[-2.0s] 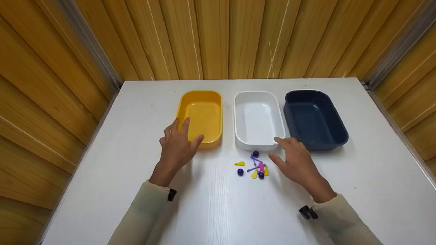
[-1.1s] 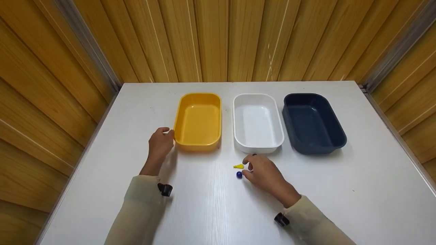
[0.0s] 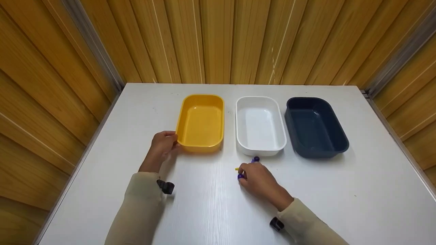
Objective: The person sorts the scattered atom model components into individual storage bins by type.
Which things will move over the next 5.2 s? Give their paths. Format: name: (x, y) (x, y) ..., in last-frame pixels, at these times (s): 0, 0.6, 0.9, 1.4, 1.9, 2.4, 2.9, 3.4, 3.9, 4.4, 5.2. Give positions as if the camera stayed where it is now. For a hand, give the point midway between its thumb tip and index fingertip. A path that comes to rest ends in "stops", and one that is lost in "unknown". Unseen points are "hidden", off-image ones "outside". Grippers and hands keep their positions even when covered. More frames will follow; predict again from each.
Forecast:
dark purple atom ball: (240, 176) (233, 168) (225, 157) (217, 142) (191, 120) stops
dark purple atom ball: (262, 181) (262, 181) (262, 181) (262, 181) (262, 181) (262, 181) (262, 181) (262, 181) (262, 179) (262, 179) (254, 168)
right hand: (243, 179) (237, 171) (228, 158) (220, 142) (222, 144) (232, 148) (255, 156) (266, 172) (265, 183) (265, 184) (256, 170)

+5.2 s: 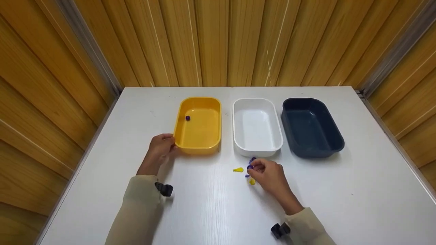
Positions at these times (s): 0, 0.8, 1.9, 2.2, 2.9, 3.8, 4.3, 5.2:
dark purple atom ball: (250, 167) (216, 144) (183, 145) stops
dark purple atom ball: (253, 159) (253, 159) (253, 159) hidden hidden (252, 160) (252, 160) (243, 159)
right hand: (253, 171) (221, 147) (222, 149) (231, 154) (253, 161) (257, 164) (256, 164) (248, 162)

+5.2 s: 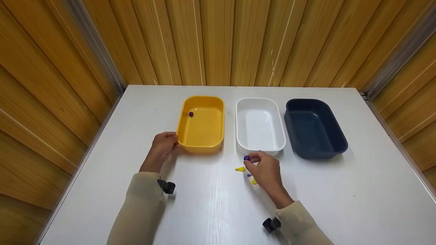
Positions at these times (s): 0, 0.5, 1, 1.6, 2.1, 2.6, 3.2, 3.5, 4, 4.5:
dark purple atom ball: (247, 159) (225, 147) (211, 141) (191, 141) stops
left hand: (181, 138) (181, 138) (180, 138) (180, 138) (180, 138) (177, 133) (203, 128) (225, 131) (242, 137) (241, 139)
right hand: (250, 162) (229, 150) (217, 145) (220, 145) (224, 148) (235, 153) (256, 159) (265, 163) (270, 173) (265, 178)

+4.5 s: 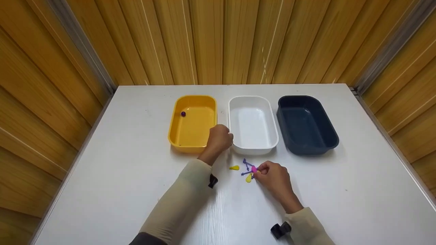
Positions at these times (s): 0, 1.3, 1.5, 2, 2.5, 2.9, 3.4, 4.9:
pink teardrop-shaped piece: (254, 169) (255, 164) (255, 165) (255, 165) (257, 159) (263, 146) (265, 139) (253, 137)
right hand: (260, 176) (260, 166) (260, 167) (259, 168) (262, 163) (268, 150) (271, 142) (261, 167)

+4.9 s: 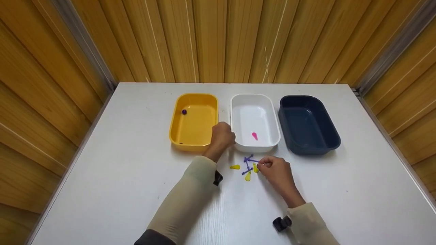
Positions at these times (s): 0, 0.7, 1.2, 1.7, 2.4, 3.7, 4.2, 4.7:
yellow teardrop-shaped piece: (255, 168) (255, 167) (256, 167) (258, 168) (263, 164) (267, 144) (268, 139) (259, 137)
right hand: (262, 167) (261, 171) (262, 173) (262, 172) (269, 167) (274, 148) (275, 143) (276, 142)

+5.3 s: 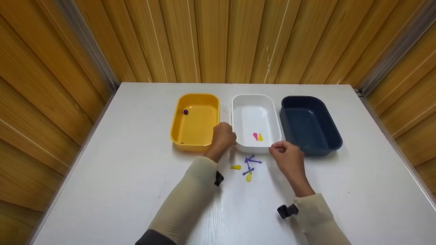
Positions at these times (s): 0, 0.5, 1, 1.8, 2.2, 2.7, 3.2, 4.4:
yellow teardrop-shaped piece: (236, 167) (236, 167) (236, 167) (235, 167) (235, 167) (235, 168) (236, 167) (247, 151)
right hand: (275, 150) (266, 159) (255, 164) (243, 168) (243, 170) (244, 171) (244, 171) (254, 155)

